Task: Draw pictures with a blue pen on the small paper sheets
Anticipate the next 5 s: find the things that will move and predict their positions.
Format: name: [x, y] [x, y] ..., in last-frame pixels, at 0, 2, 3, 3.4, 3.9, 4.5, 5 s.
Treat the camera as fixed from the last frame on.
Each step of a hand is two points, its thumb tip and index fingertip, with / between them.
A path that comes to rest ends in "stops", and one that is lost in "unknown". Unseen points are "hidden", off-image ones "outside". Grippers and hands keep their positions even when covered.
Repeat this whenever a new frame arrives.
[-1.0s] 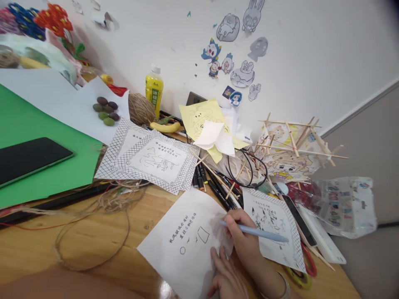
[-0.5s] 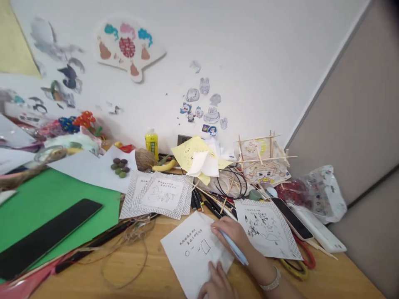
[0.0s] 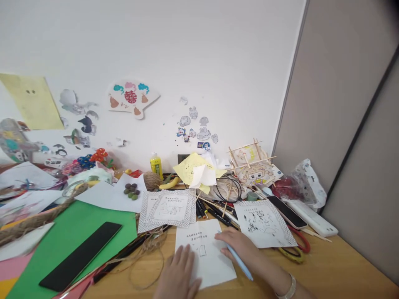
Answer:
light blue pen: [238, 261] [244, 263] [238, 216] stops
small white paper sheet with sailboat drawing: [203, 253] [211, 245] [207, 227] [206, 223] [206, 222] [206, 211] [211, 230]
left hand: [196, 279]/[195, 255] [200, 232]/[200, 228] unknown
right hand: [224, 249]/[215, 239] [228, 243]/[224, 234] [229, 204]/[227, 201] [226, 208]/[228, 204] [226, 207]/[228, 203] [228, 204]/[231, 200] [224, 211]/[227, 206]

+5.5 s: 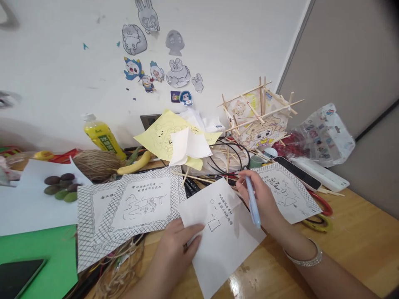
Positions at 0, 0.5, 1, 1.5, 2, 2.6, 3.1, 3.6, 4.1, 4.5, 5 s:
light blue pen: [252, 200] [239, 210] [234, 213] [234, 214] [234, 214] [234, 212] [233, 213] [233, 213] [235, 213] [235, 217] [235, 219]
small white paper sheet with sailboat drawing: [219, 233] [220, 238] [220, 240] stops
left hand: [198, 234]/[205, 229] [202, 242]/[209, 227] [206, 249]/[208, 224] stops
right hand: [236, 185]/[235, 178] [212, 210]/[221, 217] [213, 212]/[224, 223] [212, 213]/[224, 225] [212, 213]/[224, 226] [214, 214]/[226, 224] [215, 215]/[228, 223] [215, 217]/[229, 224] [214, 213]/[226, 224] [213, 215]/[223, 227] [212, 216]/[223, 227]

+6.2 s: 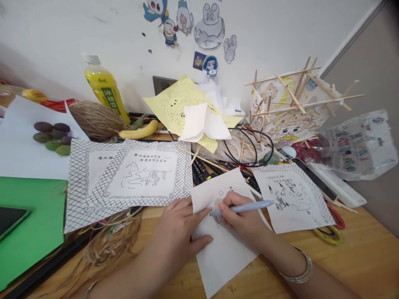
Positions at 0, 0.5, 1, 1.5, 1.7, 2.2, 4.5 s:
light blue pen: [244, 208] [244, 207] [244, 207] [243, 207] [243, 207] [243, 207] [252, 206]
left hand: [206, 234]/[213, 210] [206, 235]/[212, 210] [207, 234]/[213, 211] [208, 234]/[213, 211] [207, 235]/[212, 211] [206, 236]/[211, 211] [198, 209]/[204, 191]
right hand: [219, 204]/[229, 218] [219, 204]/[230, 218] [219, 205]/[232, 218] [220, 205]/[234, 218] [220, 207]/[235, 218] [221, 207]/[236, 217] [241, 190]/[230, 188]

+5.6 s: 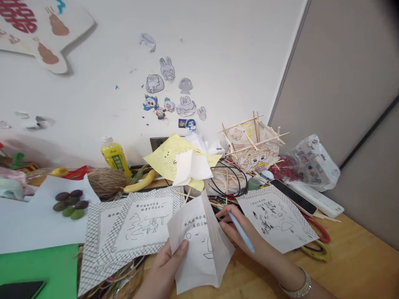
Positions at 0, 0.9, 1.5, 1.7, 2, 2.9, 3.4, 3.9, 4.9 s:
light blue pen: [240, 230] [243, 238] [234, 269] [236, 235] [236, 232] [236, 239] stops
small white paper sheet with sailboat drawing: [199, 244] [195, 265] [196, 272] [199, 272] [204, 278] [202, 280] [201, 282] [203, 282] [205, 281]
left hand: [189, 240]/[193, 231] [178, 223]/[199, 226] [186, 235]/[193, 218] [191, 245]/[196, 219] [194, 260]/[208, 242] [189, 246]/[198, 232] [190, 246]/[198, 232] unknown
right hand: [222, 223]/[221, 219] [224, 229]/[220, 223] [210, 261]/[198, 257] [216, 237]/[209, 244] [211, 243]/[218, 242] [215, 242]/[227, 254] [215, 243]/[229, 253] [215, 243]/[230, 251] [217, 239]/[229, 251]

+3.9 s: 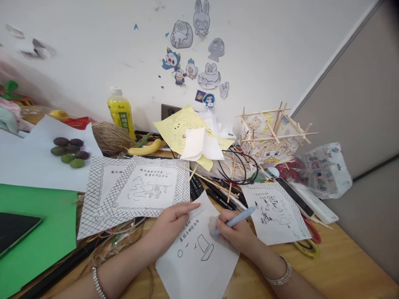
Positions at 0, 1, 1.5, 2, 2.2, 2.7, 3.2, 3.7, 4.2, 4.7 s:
light blue pen: [236, 220] [237, 221] [236, 219] [236, 219] [237, 220] [237, 221] [242, 217] [235, 211] [242, 220] [237, 222]
right hand: [215, 220]/[228, 230] [217, 218]/[226, 230] [217, 218]/[227, 229] [218, 218]/[227, 228] [218, 219]/[228, 229] [217, 220]/[229, 231] [222, 208]/[220, 212] [215, 210]/[216, 217] [219, 217]/[218, 213] [213, 221]/[215, 224]

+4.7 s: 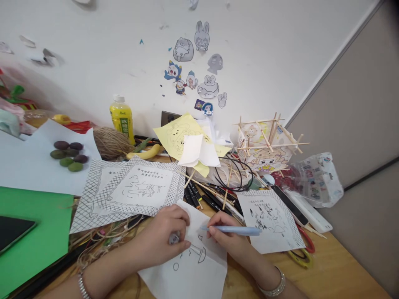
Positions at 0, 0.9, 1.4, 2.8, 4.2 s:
light blue pen: [231, 229] [233, 238] [232, 241] [233, 235] [234, 231]
left hand: [187, 244]/[184, 245] [180, 267]/[198, 254] stops
right hand: [208, 228]/[210, 231] [209, 234]/[222, 244] [207, 238]/[221, 246] [211, 229]/[223, 239] [213, 226]/[223, 237]

